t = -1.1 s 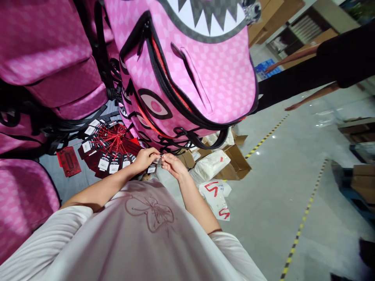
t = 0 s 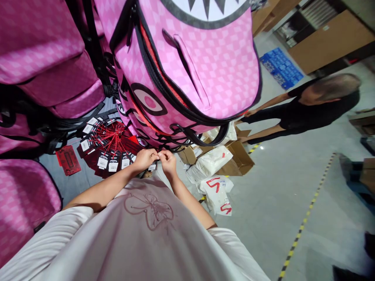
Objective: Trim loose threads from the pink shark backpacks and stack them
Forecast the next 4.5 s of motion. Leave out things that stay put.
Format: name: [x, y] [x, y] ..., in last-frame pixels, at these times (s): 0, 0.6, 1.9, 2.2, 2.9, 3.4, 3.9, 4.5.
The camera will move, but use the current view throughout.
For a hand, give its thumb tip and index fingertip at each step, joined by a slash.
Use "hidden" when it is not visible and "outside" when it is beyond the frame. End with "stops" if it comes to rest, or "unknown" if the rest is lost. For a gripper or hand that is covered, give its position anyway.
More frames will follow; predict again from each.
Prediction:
dark hang tag with white label and red string: [152, 166] [153, 166] [155, 166] [156, 165] [156, 165] [153, 168] [151, 164] [150, 156]
left hand: [157, 156]/[157, 157] [156, 157]/[157, 160] [157, 156]/[157, 156] [157, 156]/[157, 157] [157, 157]/[157, 157] [156, 157]/[158, 158] [126, 146]/[129, 146] [117, 135]/[117, 125]
right hand: [158, 154]/[159, 155] [159, 154]/[158, 156] [160, 154]/[160, 156] [160, 155]/[160, 157] [160, 154]/[159, 156] [160, 156]/[160, 156] [163, 156]/[164, 154] [123, 148]/[119, 141]

